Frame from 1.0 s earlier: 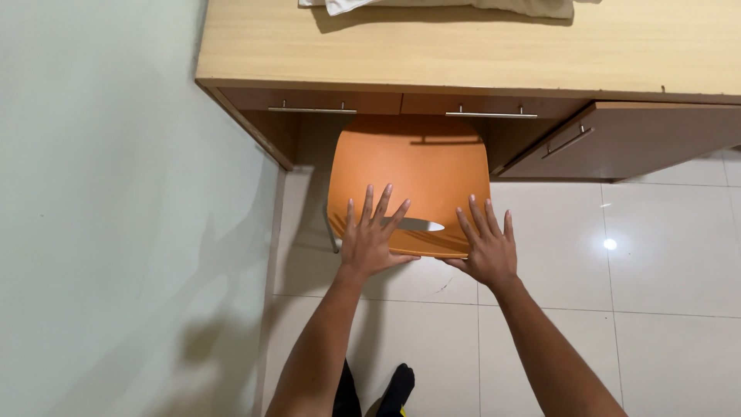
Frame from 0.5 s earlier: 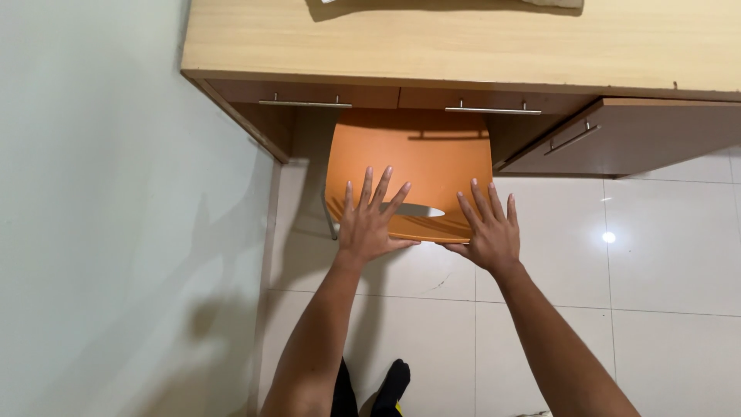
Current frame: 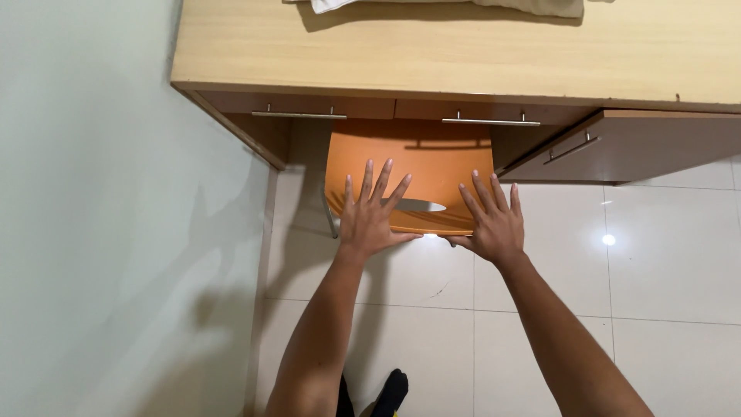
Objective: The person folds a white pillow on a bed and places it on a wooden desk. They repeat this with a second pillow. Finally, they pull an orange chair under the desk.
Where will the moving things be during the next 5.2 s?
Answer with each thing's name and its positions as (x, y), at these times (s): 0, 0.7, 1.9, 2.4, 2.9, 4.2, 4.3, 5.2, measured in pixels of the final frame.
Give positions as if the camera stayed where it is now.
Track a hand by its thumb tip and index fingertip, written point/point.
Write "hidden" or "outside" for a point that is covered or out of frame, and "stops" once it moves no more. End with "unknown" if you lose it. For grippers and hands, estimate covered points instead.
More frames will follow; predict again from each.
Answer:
orange chair: (413, 189) (419, 171) (425, 141) (426, 131) stops
left hand: (422, 241)/(409, 175) (425, 215)/(413, 148) (425, 154)/(419, 88) (428, 140)/(419, 75) stops
right hand: (445, 242)/(462, 185) (445, 214)/(466, 160) (445, 149)/(468, 97) (446, 133)/(468, 79) (446, 130)/(469, 76) (450, 130)/(473, 75) stops

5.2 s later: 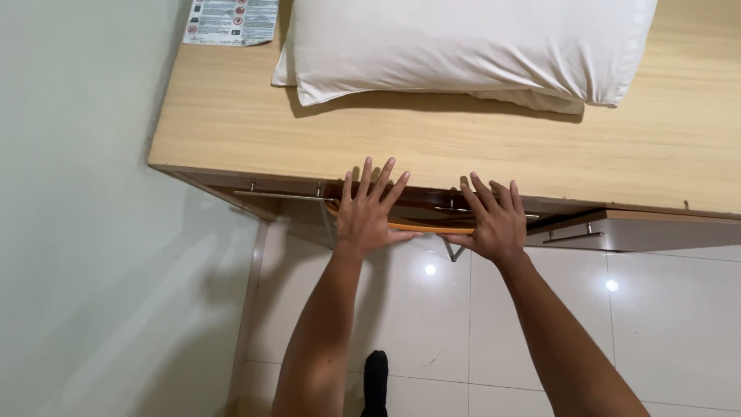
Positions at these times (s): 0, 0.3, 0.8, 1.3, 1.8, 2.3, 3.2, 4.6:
left hand: (417, 238)/(408, 172) (419, 239)/(409, 173) (417, 242)/(408, 178) (405, 245)/(390, 188) (396, 303)/(380, 244) (394, 384)/(375, 324) outside/(380, 371) outside
right hand: (437, 233)/(466, 183) (438, 237)/(464, 187) (439, 240)/(465, 186) (447, 243)/(480, 190) (488, 304)/(521, 251) (518, 363)/(557, 310) outside/(583, 370) outside

